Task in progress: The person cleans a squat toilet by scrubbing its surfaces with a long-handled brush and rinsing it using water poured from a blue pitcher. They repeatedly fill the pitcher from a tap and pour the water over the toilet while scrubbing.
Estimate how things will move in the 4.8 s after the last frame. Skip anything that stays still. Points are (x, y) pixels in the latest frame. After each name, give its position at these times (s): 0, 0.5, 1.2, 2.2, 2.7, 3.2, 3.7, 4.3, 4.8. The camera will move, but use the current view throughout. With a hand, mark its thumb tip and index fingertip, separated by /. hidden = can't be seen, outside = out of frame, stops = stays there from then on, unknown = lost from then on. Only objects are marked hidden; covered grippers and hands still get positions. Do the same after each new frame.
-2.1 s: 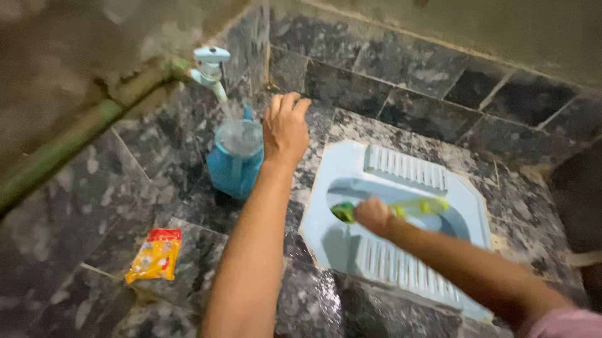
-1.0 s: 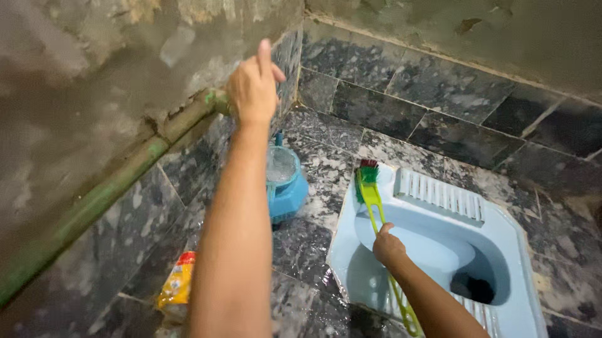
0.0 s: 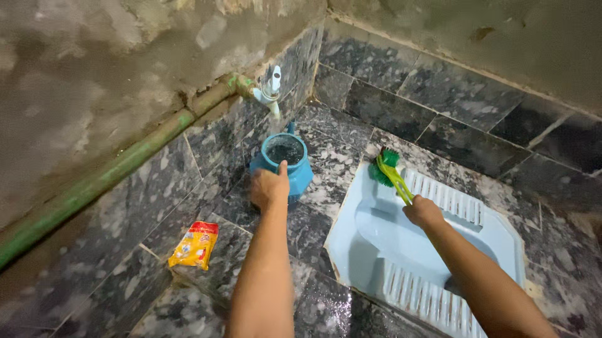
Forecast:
blue plastic pitcher: (285, 167) (317, 175) (371, 196) (413, 213) (421, 222) (439, 237) (457, 254) (436, 290) outside
green long-handled toilet brush: (414, 202) (435, 204) (453, 226) (468, 235) (493, 264) (518, 302) outside outside outside
left hand: (285, 163)/(262, 175) (317, 158)/(301, 164) (399, 180)/(378, 179) (432, 201)/(412, 192) (445, 212)/(425, 201) (476, 240)/(457, 225) (492, 259)/(470, 237) (464, 285)/(439, 256) outside/(434, 320)
right hand: (405, 209)/(416, 205) (432, 210)/(440, 203) (449, 229)/(458, 218) (468, 240)/(472, 224) (487, 273)/(499, 250) (515, 310)/(523, 286) outside outside outside

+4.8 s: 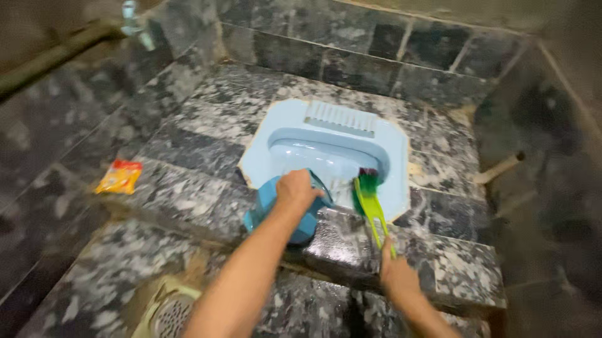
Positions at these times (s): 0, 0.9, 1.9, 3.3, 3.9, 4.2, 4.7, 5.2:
blue plastic pitcher: (287, 208) (238, 202) (176, 187) (199, 194) (250, 195) (273, 199) (316, 176) (305, 146)
green long-handled toilet brush: (384, 239) (327, 243) (273, 220) (297, 269) (375, 302) (426, 287) (419, 221) (389, 188)
left hand: (322, 195)/(305, 184) (278, 187)/(278, 189) (218, 178)/(213, 179) (245, 201)/(239, 194) (295, 201)/(290, 197) (319, 200)/(309, 195) (364, 170)/(356, 166) (338, 138)/(323, 126)
right hand: (390, 263)/(390, 236) (324, 260)/(333, 227) (272, 234)/(276, 207) (295, 284)/(306, 257) (373, 316)/(378, 282) (425, 297)/(421, 261) (423, 233)/(428, 208) (393, 201)/(393, 194)

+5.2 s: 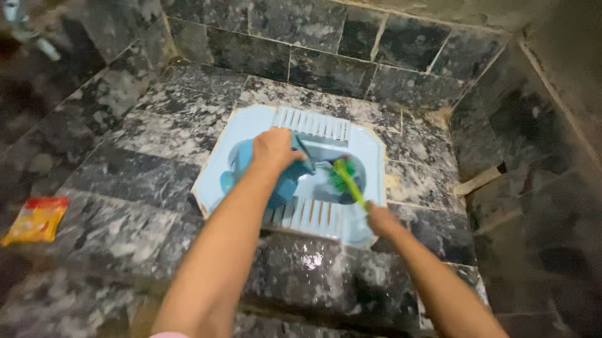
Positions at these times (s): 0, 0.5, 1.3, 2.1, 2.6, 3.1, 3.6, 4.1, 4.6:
blue plastic pitcher: (263, 171) (236, 121) (201, 131) (200, 117) (199, 111) (197, 107) (234, 105) (230, 101) (223, 104)
green long-handled toilet brush: (363, 203) (352, 209) (333, 183) (307, 177) (352, 177) (271, 176) (360, 183) (371, 196) (294, 184)
left hand: (302, 160)/(284, 146) (278, 124)/(273, 116) (233, 127)/(221, 116) (238, 124)/(233, 119) (235, 125)/(229, 119) (224, 121)/(228, 124) (255, 130)/(256, 130) (249, 125)/(252, 124) (238, 138)/(238, 124)
right hand: (368, 218)/(368, 210) (337, 192)/(333, 195) (325, 180)/(331, 181) (301, 173)/(306, 171) (342, 185)/(346, 183) (283, 189)/(274, 174) (348, 196)/(342, 187) (365, 204)/(354, 197) (299, 197)/(283, 180)

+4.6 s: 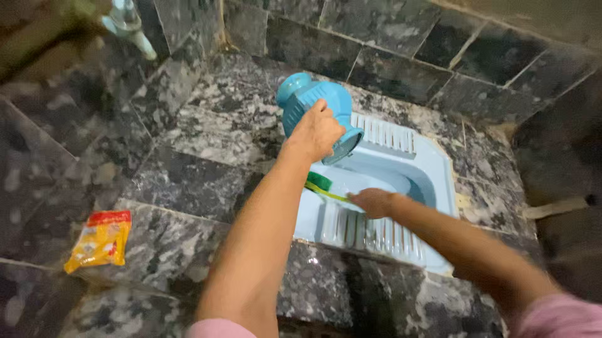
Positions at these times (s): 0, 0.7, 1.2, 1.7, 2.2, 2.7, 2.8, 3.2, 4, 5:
blue plastic pitcher: (315, 113) (301, 105) (292, 121) (236, 123) (218, 126) (205, 121) (206, 117) (191, 111) (173, 123) (183, 127)
green long-handled toilet brush: (362, 201) (353, 201) (401, 191) (308, 198) (298, 187) (276, 166) (277, 160) stops
pale blue tap handle: (120, 4) (120, 4) (120, 4) (120, 4) (120, 4) (120, 4) (120, 4) outside outside outside
left hand: (327, 154)/(329, 138) (324, 137)/(321, 118) (307, 125)/(294, 113) (238, 110)/(222, 112) (214, 110)/(197, 119) (196, 109)/(185, 115) (197, 108)/(189, 113) (184, 105)/(177, 110) (190, 84)/(187, 86) (210, 99)/(198, 94)
right hand: (364, 214)/(345, 194) (337, 200)/(339, 194) (385, 182)/(379, 181) (303, 189)/(303, 198) (294, 186)/(297, 188) (269, 139)/(279, 142) (223, 60)/(230, 73) outside outside (220, 113)/(216, 102)

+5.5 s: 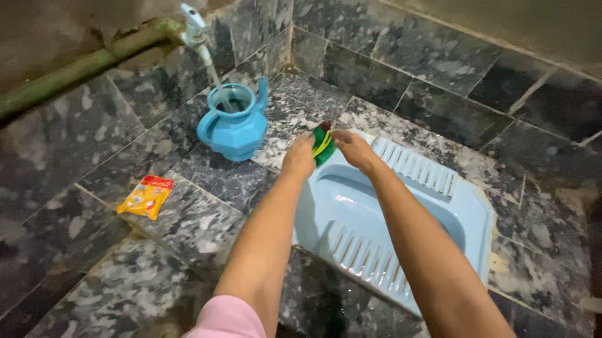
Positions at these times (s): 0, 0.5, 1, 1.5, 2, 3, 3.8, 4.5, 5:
green long-handled toilet brush: (315, 153) (289, 188) (358, 185) (414, 240) (354, 223) (351, 207) (379, 216) (415, 236) (447, 266)
left hand: (307, 152)/(313, 140) (286, 195)/(284, 193) (358, 180)/(355, 178) (354, 157)/(358, 153) (334, 155)/(346, 148) (331, 161)/(345, 155) (379, 181)/(382, 177) (371, 170)/(371, 171) (370, 181)/(375, 178)
right hand: (333, 142)/(329, 136) (349, 168)/(346, 167) (353, 168)/(351, 174) (392, 222)/(389, 229) (336, 205)/(339, 209) (347, 195)/(345, 197) (387, 205)/(382, 206) (411, 227)/(411, 226) (437, 269)/(437, 269)

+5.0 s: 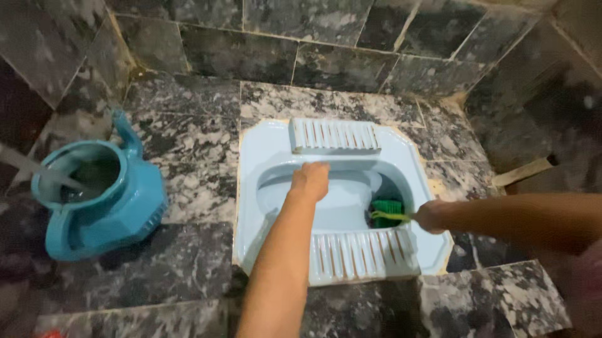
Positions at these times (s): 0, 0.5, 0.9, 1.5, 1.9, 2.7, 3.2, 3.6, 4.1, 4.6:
green long-handled toilet brush: (414, 218) (403, 219) (410, 232) (332, 205) (329, 213) (361, 228) (345, 219) (338, 208) (340, 201) (377, 211)
left hand: (321, 180)/(324, 174) (317, 181)/(322, 177) (331, 177)/(340, 168) (327, 213)/(322, 202) (319, 215)/(305, 212) (357, 236)/(340, 229) (327, 227)/(319, 224) (323, 217)/(322, 214) (321, 215)/(320, 214) (375, 212)/(365, 224)
right hand: (409, 226)/(408, 226) (386, 215)/(387, 216) (377, 228)/(378, 230) (353, 182)/(353, 175) (422, 182)/(419, 172) (410, 183)/(411, 177) (410, 181)/(411, 177) (412, 187)/(414, 184) (411, 197)/(412, 200) (374, 212)/(368, 218)

